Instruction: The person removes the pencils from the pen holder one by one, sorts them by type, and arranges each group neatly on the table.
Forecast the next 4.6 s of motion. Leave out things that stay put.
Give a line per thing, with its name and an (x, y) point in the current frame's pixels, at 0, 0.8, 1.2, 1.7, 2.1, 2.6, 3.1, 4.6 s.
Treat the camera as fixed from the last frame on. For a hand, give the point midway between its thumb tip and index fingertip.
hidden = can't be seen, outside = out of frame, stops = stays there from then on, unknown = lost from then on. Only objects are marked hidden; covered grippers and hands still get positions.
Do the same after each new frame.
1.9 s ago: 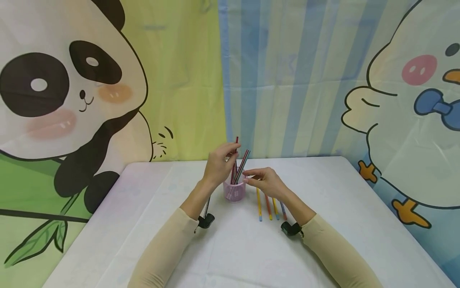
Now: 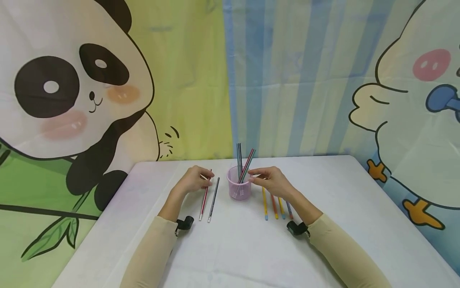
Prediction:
left hand: (210, 181) (212, 185) (212, 186) (211, 187) (210, 187) (211, 184) (218, 163) (250, 159)

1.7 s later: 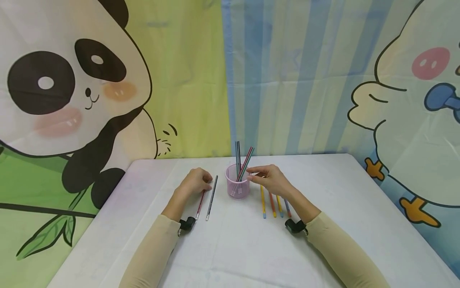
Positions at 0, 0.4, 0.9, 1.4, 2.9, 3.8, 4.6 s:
red and black striped pencil: (244, 165) (244, 165) (244, 165) (244, 165) (245, 165) (242, 165) (236, 159)
left hand: (209, 185) (209, 185) (209, 182) (216, 161) (248, 157) (245, 159) (238, 149)

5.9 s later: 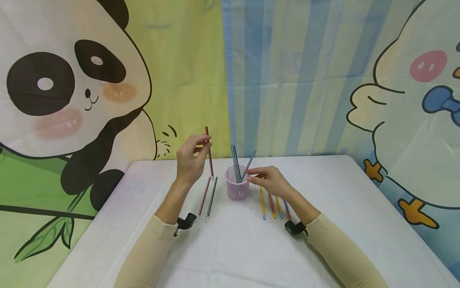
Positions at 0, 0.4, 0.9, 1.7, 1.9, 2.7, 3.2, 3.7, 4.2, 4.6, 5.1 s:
red and black striped pencil: (210, 153) (199, 163) (197, 176) (194, 187) (196, 190) (195, 195) stops
left hand: (209, 142) (202, 150) (200, 160) (200, 172) (201, 175) (201, 180) (201, 182) (201, 185) (200, 187) (201, 187) (205, 170)

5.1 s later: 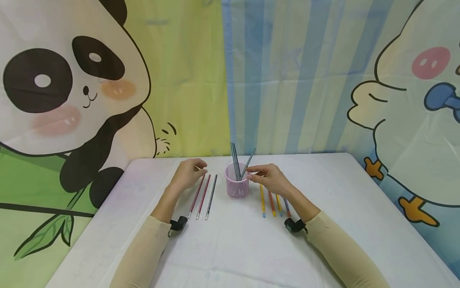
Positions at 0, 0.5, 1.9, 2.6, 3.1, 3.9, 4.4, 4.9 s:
teal striped pencil: (247, 166) (247, 166) (247, 166) (247, 165) (244, 165) (239, 157) (232, 150) (218, 146)
left hand: (205, 169) (218, 154) (249, 150) (254, 153) (251, 152) (246, 141) (234, 128) (215, 123)

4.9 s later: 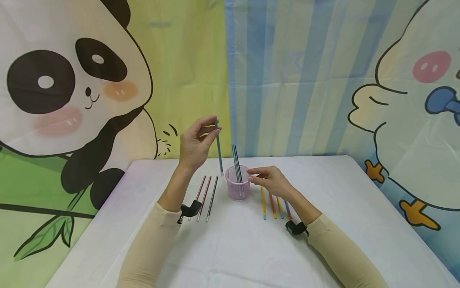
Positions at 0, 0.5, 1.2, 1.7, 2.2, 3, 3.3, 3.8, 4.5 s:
teal striped pencil: (219, 148) (202, 158) (191, 179) (189, 189) (188, 192) (189, 197) (189, 198) (190, 198) hidden
left hand: (217, 125) (201, 138) (194, 156) (194, 166) (194, 171) (196, 179) (196, 181) (197, 179) (220, 153)

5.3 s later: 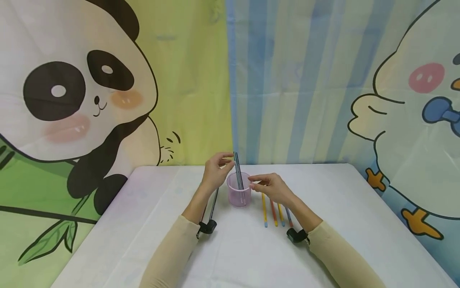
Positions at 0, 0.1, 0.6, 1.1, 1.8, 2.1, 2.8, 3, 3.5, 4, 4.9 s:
teal striped pencil: (237, 173) (237, 173) (237, 173) (237, 173) (234, 168) (231, 164) (203, 152) (194, 155) (188, 169) (184, 186) (185, 197)
left hand: (232, 159) (233, 160) (236, 163) (238, 166) (233, 159) (229, 153) (199, 141) (191, 144) (190, 156) (189, 171) (191, 185)

